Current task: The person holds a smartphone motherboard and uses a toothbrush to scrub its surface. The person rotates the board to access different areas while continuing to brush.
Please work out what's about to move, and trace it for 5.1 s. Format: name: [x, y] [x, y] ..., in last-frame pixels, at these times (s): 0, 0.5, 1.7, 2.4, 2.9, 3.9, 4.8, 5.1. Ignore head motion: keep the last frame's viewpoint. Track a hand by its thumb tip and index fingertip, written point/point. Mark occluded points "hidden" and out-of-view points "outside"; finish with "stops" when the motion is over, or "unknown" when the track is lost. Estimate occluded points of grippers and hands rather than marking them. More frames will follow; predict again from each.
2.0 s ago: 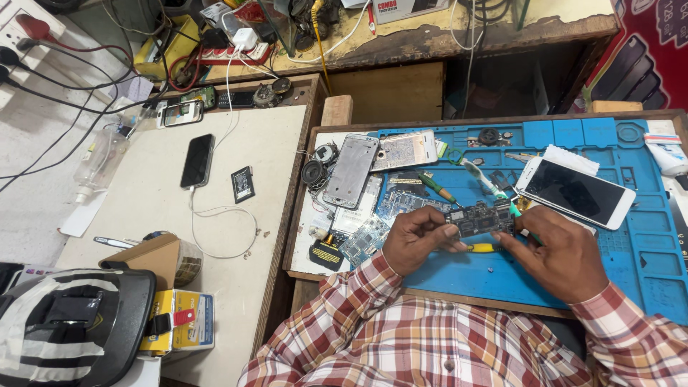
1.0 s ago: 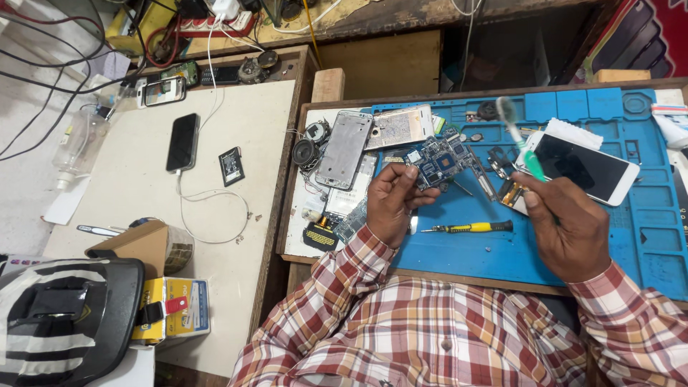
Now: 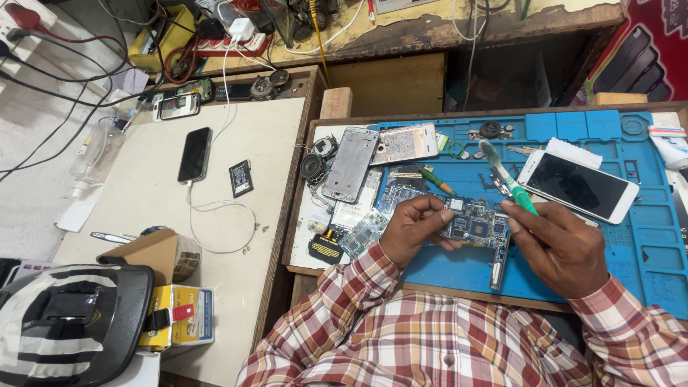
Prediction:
blue L-shaped smartphone motherboard: [475, 224] [472, 226] [469, 212] [437, 184] [422, 177] [427, 182] [424, 180] [431, 184]
green and white toothbrush: [516, 192] [502, 194] [508, 187] [523, 184] [501, 204] stops
left hand: [447, 213]/[449, 218] [447, 212]/[449, 216] [458, 228]/[469, 218] [423, 192]/[435, 192] [414, 187]/[426, 185] [416, 188]/[427, 189] [415, 188]/[426, 189] [419, 191]/[432, 189]
right hand: [512, 226]/[506, 202] [503, 231]/[498, 212] [500, 218]/[498, 206] [531, 211]/[538, 173] [519, 230]/[506, 204] [507, 229]/[501, 205] [518, 227]/[510, 207] [514, 227]/[506, 207]

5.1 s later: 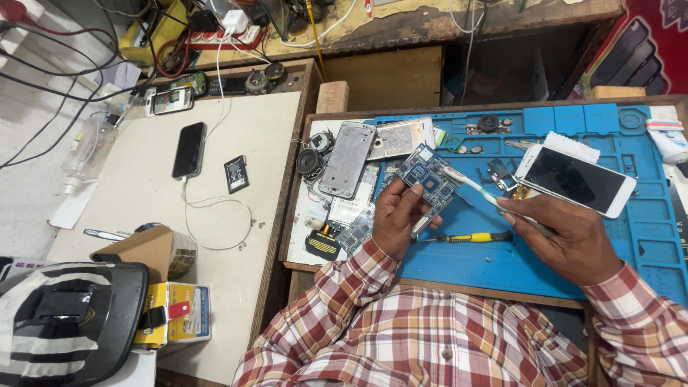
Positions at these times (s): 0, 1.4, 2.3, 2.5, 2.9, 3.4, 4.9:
blue L-shaped smartphone motherboard: [429, 178] [446, 186] [442, 176] [429, 169] [429, 179] [409, 166] [392, 157]
green and white toothbrush: [496, 201] [490, 198] [475, 208] [481, 204] [480, 192] [474, 202] [474, 212]
left hand: [417, 185]/[430, 183] [438, 204]/[441, 207] [434, 199]/[441, 196] [421, 186]/[429, 185] [431, 197]/[431, 183] [417, 185]/[415, 169] [398, 172]/[399, 162]
right hand: [512, 221]/[504, 201] [496, 222]/[487, 203] [499, 234]/[479, 211] [502, 233]/[483, 209] [495, 222]/[485, 198] [489, 230]/[477, 206] [496, 240]/[479, 217]

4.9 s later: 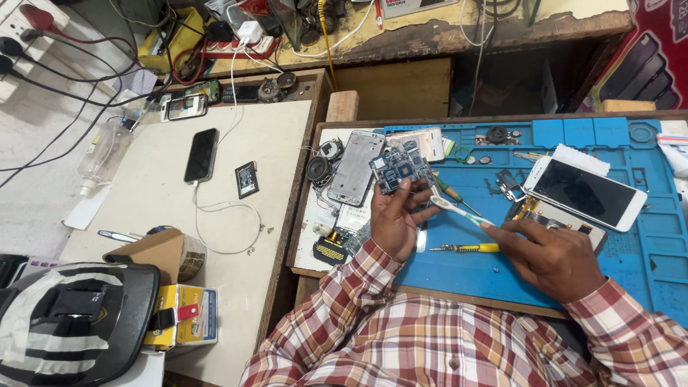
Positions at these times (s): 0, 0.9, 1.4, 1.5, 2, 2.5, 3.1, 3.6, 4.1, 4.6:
blue L-shaped smartphone motherboard: [400, 167] [446, 189] [441, 188] [444, 188] [437, 186] [426, 185] [433, 196] [450, 212] [449, 208] [455, 199]
green and white toothbrush: [482, 223] [475, 215] [489, 204] [472, 208] [518, 191] [513, 203] [504, 208] [497, 213] [493, 217] [477, 228]
left hand: [406, 181]/[407, 171] [446, 210]/[446, 195] [442, 205]/[443, 192] [444, 206]/[445, 193] [437, 204]/[439, 187] [425, 200]/[427, 187] [431, 210]/[435, 193] [444, 227]/[453, 200] [447, 224]/[452, 197] [452, 221]/[448, 188]
right hand: [503, 251]/[486, 228] [499, 246]/[482, 221] [502, 230]/[492, 209] [494, 232]/[483, 217] [525, 215]/[525, 194] [528, 229]/[523, 203] [522, 239]/[514, 213] [518, 244]/[504, 220] [513, 247]/[496, 225] [501, 254]/[486, 236]

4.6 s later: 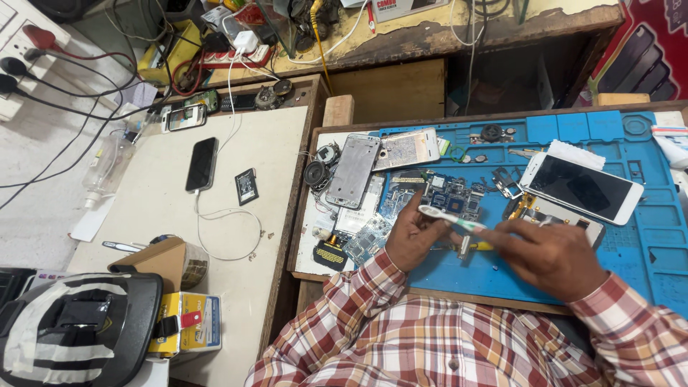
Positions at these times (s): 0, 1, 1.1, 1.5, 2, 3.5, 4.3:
blue L-shaped smartphone motherboard: [451, 199] [453, 199] [455, 199] [452, 202] [450, 204] [460, 201] [469, 204]
green and white toothbrush: [473, 227] [486, 206] [488, 203] [486, 202] [484, 204] [496, 192] [496, 186]
left hand: [448, 221]/[444, 188] [445, 214]/[446, 198] [433, 203]/[437, 191] [418, 195]/[426, 191] [418, 196]/[421, 193] [424, 198]/[426, 196] [432, 205]/[440, 201]
right hand: [499, 252]/[483, 235] [477, 230]/[482, 231] [479, 229]/[485, 231] [478, 229]/[484, 230] [477, 233]/[482, 233] [491, 221]/[489, 216] [502, 210]/[490, 214]

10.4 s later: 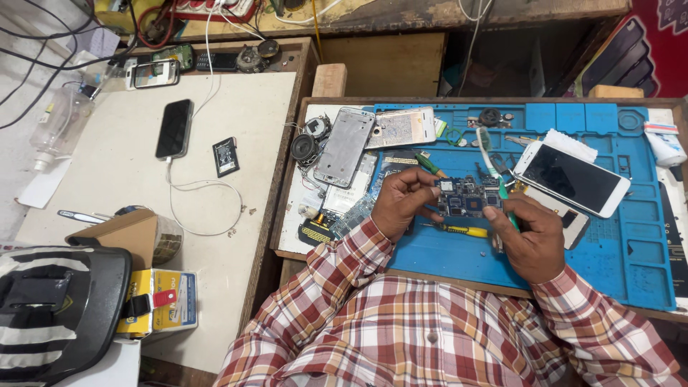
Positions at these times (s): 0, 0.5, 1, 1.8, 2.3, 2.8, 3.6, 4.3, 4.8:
blue L-shaped smartphone motherboard: [468, 198] [466, 193] [451, 190] [451, 189] [449, 185] [456, 179] [459, 177] [462, 189] [457, 191]
green and white toothbrush: [500, 184] [505, 175] [392, 316] [374, 355] [501, 166] [488, 169] [494, 166] [524, 161] [512, 162]
left hand: [436, 189]/[442, 183] [432, 185]/[436, 180] [424, 176]/[426, 173] [424, 177]/[427, 174] [422, 171]/[427, 167] [424, 170]/[432, 164] [424, 169]/[432, 172] [430, 177]/[439, 180] [429, 175]/[436, 180]
right hand: [490, 211]/[490, 219] [499, 206]/[493, 204] [464, 342]/[473, 346] outside/[413, 386] [473, 197]/[483, 197] [486, 189]/[483, 206] [488, 191]/[483, 198] [493, 190]/[498, 173] [483, 196]/[486, 183]

